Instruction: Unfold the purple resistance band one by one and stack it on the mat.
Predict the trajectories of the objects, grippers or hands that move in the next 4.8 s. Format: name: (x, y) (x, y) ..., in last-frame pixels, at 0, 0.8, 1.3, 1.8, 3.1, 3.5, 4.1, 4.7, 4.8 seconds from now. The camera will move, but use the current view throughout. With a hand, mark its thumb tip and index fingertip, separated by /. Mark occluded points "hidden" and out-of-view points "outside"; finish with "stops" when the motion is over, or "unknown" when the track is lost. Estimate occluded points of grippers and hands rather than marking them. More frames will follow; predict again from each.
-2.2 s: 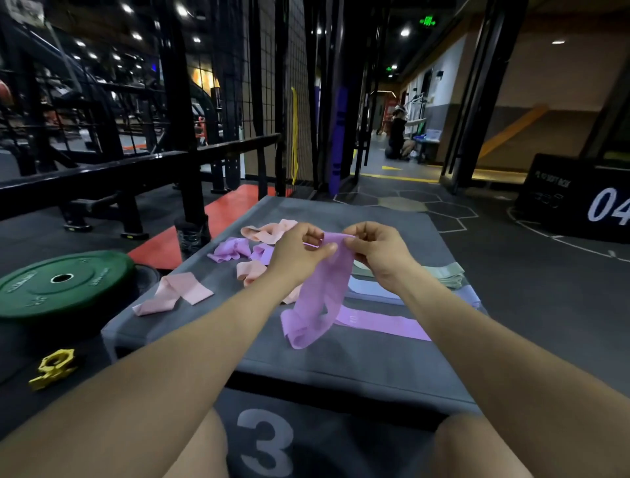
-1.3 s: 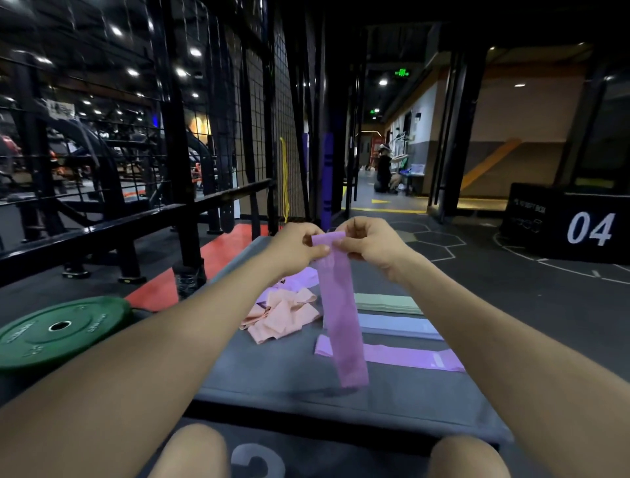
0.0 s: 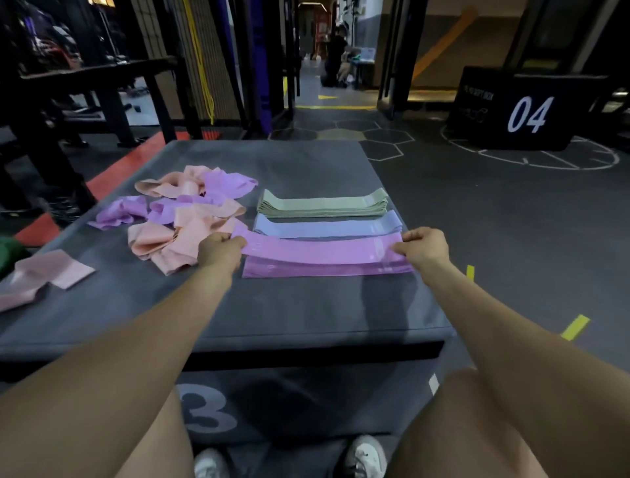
purple resistance band: (320, 249) (315, 258) (312, 257) (235, 282) stops
purple resistance band: (228, 183) (228, 183) (228, 183) (228, 183) (223, 182) (186, 175) (145, 170) (205, 270) (203, 271)
left hand: (241, 243)/(242, 242) (243, 251)/(246, 256) (246, 259)/(245, 257) (245, 252)/(240, 249) (164, 203)/(164, 198) (147, 188)/(148, 184) (145, 187)/(129, 177) (166, 281)/(159, 281) (150, 275)/(149, 271)
right hand: (395, 250)/(401, 245) (408, 250)/(405, 250) (406, 250)/(405, 252) (360, 235)/(359, 230) (221, 201)/(222, 197) (197, 164)/(192, 165) (147, 161)/(165, 170) (228, 243)/(238, 251) (235, 250)/(243, 254)

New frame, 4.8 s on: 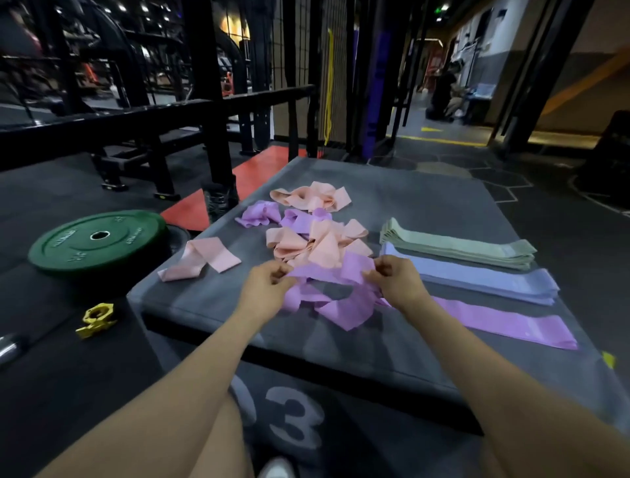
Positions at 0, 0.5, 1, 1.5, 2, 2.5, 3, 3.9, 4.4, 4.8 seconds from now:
purple resistance band: (337, 288) (322, 285) (317, 283) (319, 285) (317, 295) (331, 300) (344, 300) (336, 246) (404, 260) (389, 246)
left hand: (293, 280)/(296, 277) (261, 272)/(269, 269) (258, 261)/(260, 267) (257, 257)/(254, 265) (251, 264)/(252, 272) (310, 318)/(307, 305) (313, 301)/(311, 303) (358, 174)/(351, 170) (405, 186)/(393, 166) (401, 168)/(411, 171)
right hand: (368, 274)/(374, 280) (372, 262)/(366, 262) (359, 281)/(362, 267) (380, 255)/(375, 262) (364, 262)/(365, 272) (371, 261)/(365, 269) (377, 260)/(372, 268) (358, 186)/(364, 191) (413, 152)/(428, 147) (438, 134)/(449, 144)

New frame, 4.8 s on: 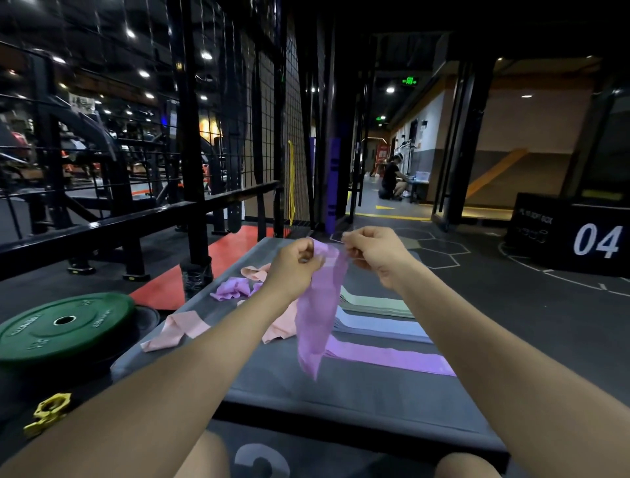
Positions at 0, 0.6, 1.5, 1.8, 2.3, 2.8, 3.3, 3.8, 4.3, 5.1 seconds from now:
purple resistance band: (320, 304) (322, 309) (343, 310) (347, 317) (349, 317) (358, 318) (340, 327) (342, 346) (369, 348) (395, 347)
left hand: (323, 255)/(325, 257) (305, 262)/(306, 261) (330, 321)/(321, 321) (294, 357)/(284, 347) (288, 328)/(288, 331) (287, 339)/(290, 326) (263, 344)/(267, 336) (259, 338)/(268, 332) (295, 337)/(303, 332) (330, 328)/(332, 328)
right hand: (340, 235)/(345, 242) (330, 285)/(330, 271) (373, 249)/(370, 249) (402, 266)/(395, 261) (426, 285)/(419, 280) (431, 297)/(424, 291) (412, 311)/(409, 311) (415, 333)/(409, 332) (447, 340)/(445, 346) (464, 350)/(472, 347)

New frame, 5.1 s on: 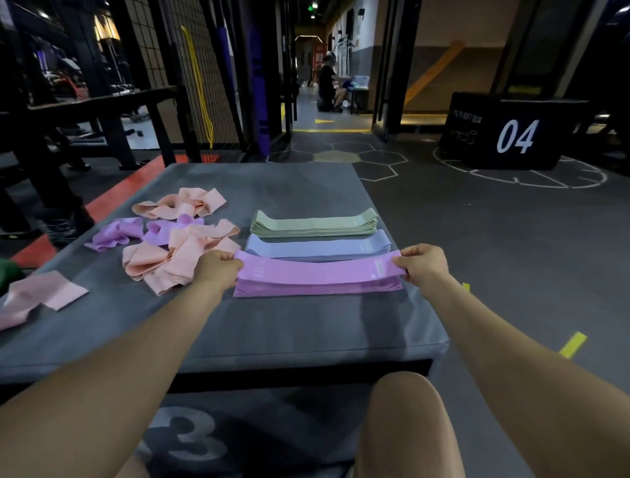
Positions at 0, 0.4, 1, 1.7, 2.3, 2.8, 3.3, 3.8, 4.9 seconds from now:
purple resistance band: (320, 271) (316, 279) (314, 280) (301, 283) stops
purple resistance band: (172, 230) (172, 230) (172, 230) (172, 230) (172, 230) (179, 227) (163, 216) (142, 184) (194, 279)
purple resistance band: hidden hidden hidden hidden hidden (169, 232) (154, 230) (108, 231) (73, 329)
left hand: (239, 263)/(240, 263) (240, 281)/(241, 277) (237, 282)/(240, 279) (238, 287)/(234, 281) (195, 245)/(196, 240) (159, 234)/(164, 217) (148, 206)/(142, 212) (124, 136)/(129, 148) (174, 252)/(174, 243)
right hand: (392, 262)/(400, 259) (392, 269)/(395, 266) (396, 271)/(399, 268) (276, 293)/(278, 271) (229, 243)/(231, 236) (195, 223)/(194, 224) (183, 213)/(185, 211) (135, 168)/(152, 148) (182, 249)/(184, 254)

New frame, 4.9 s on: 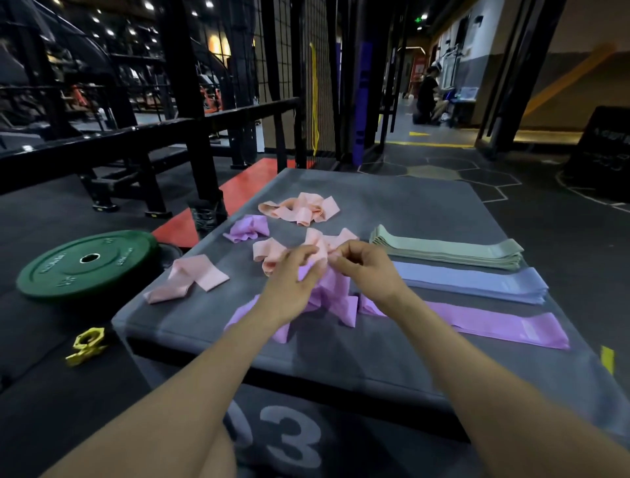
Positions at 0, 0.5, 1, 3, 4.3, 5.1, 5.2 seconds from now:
purple resistance band: (330, 288) (344, 256) (366, 275) (389, 346) (415, 351) (478, 314) (475, 316)
left hand: (322, 259)/(319, 250) (295, 264)/(306, 262) (291, 237)/(300, 248) (299, 294)/(296, 278) (317, 309)/(312, 294) (375, 280)/(373, 273) (373, 282)/(372, 276)
right hand: (329, 257)/(332, 263) (389, 225)/(389, 231) (432, 231)/(438, 237) (480, 362)/(477, 345) (508, 362)/(511, 342) (568, 324)/(577, 314) (558, 323)/(566, 313)

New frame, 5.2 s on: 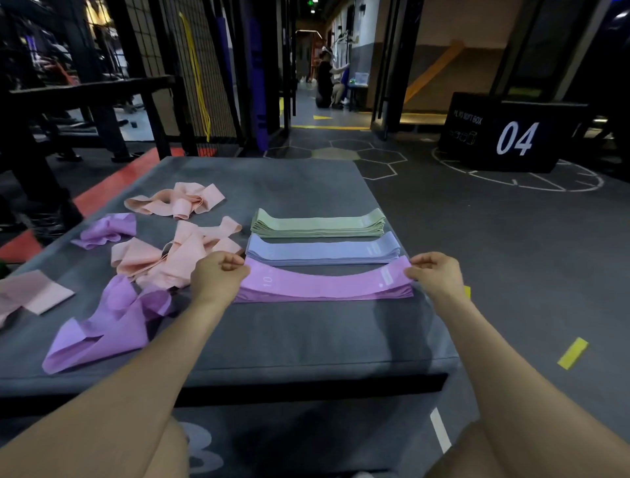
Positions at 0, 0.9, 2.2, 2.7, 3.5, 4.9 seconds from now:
purple resistance band: (326, 284) (321, 288) (310, 296) stops
purple resistance band: (106, 326) (106, 326) (106, 326) (135, 313) (142, 304) (227, 289)
left hand: (245, 268)/(243, 262) (238, 282)/(235, 276) (224, 271)/(220, 266) (124, 324)/(113, 302) (101, 281)/(103, 285) (127, 211)/(136, 216)
right hand: (405, 275)/(409, 266) (403, 281)/(398, 266) (282, 284)/(280, 259) (176, 303)/(171, 279) (154, 265)/(149, 268) (247, 162)/(228, 159)

